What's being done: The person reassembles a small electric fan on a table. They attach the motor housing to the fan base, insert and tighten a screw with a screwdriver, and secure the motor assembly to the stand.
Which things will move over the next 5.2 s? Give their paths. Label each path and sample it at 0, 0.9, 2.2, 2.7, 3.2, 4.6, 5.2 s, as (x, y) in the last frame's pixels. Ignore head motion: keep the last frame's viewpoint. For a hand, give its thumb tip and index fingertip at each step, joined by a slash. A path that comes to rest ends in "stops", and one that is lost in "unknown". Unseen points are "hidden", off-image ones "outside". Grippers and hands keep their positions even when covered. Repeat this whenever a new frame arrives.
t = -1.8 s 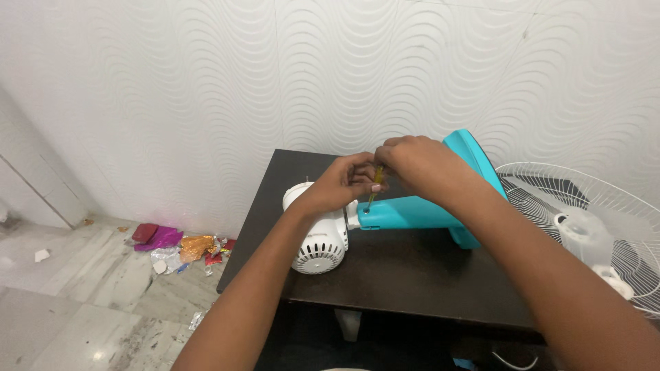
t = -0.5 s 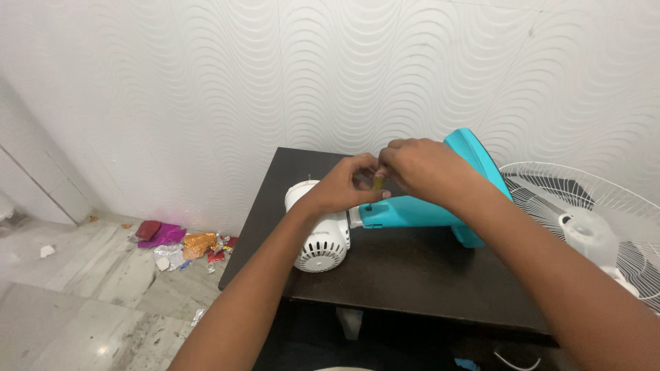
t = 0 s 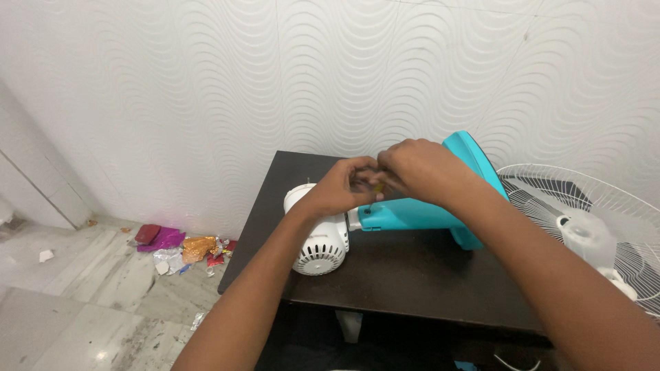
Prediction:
teal fan stand with white motor housing: (404, 214) (404, 214) (404, 214) (404, 214) (406, 209) (397, 212) (391, 164)
yellow-handled screwdriver: (378, 187) (377, 190) hidden (397, 188) (484, 276) hidden hidden
left hand: (383, 200)/(387, 181) (383, 211)/(388, 195) (381, 193)/(388, 172) (360, 193)/(384, 172) (359, 247)/(363, 193) (318, 216)/(276, 173) (326, 191)/(276, 123)
right hand: (380, 181)/(385, 172) (367, 177)/(394, 176) (375, 179)/(381, 167) (402, 183)/(412, 179) (485, 294)/(496, 282) (380, 241)/(370, 217) (366, 188)/(359, 154)

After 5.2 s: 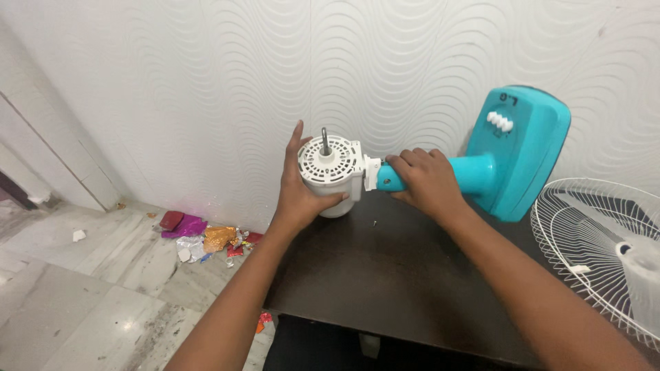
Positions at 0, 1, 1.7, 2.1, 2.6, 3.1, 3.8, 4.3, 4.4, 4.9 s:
teal fan stand with white motor housing: (425, 175) (428, 187) (428, 190) (430, 191) (431, 197) (429, 198) (429, 197) (431, 198) stops
small metal screw: (375, 223) (375, 223) (379, 202) (382, 189) (352, 166) (348, 174) (344, 175) hidden hidden hidden
left hand: (349, 200)/(299, 123) (354, 204)/(313, 150) (355, 210)/(313, 151) (357, 211)/(315, 156) (359, 220)/(332, 170) (363, 222)/(335, 174) (362, 220)/(335, 170) stops
right hand: (393, 199)/(388, 161) (392, 204)/(400, 169) (377, 232)/(378, 227) (386, 192)/(384, 184) (361, 169)/(354, 161) (356, 176)/(351, 170) (356, 180)/(349, 174) (356, 168)/(348, 165) (359, 174)/(351, 168) (360, 159)/(359, 153)

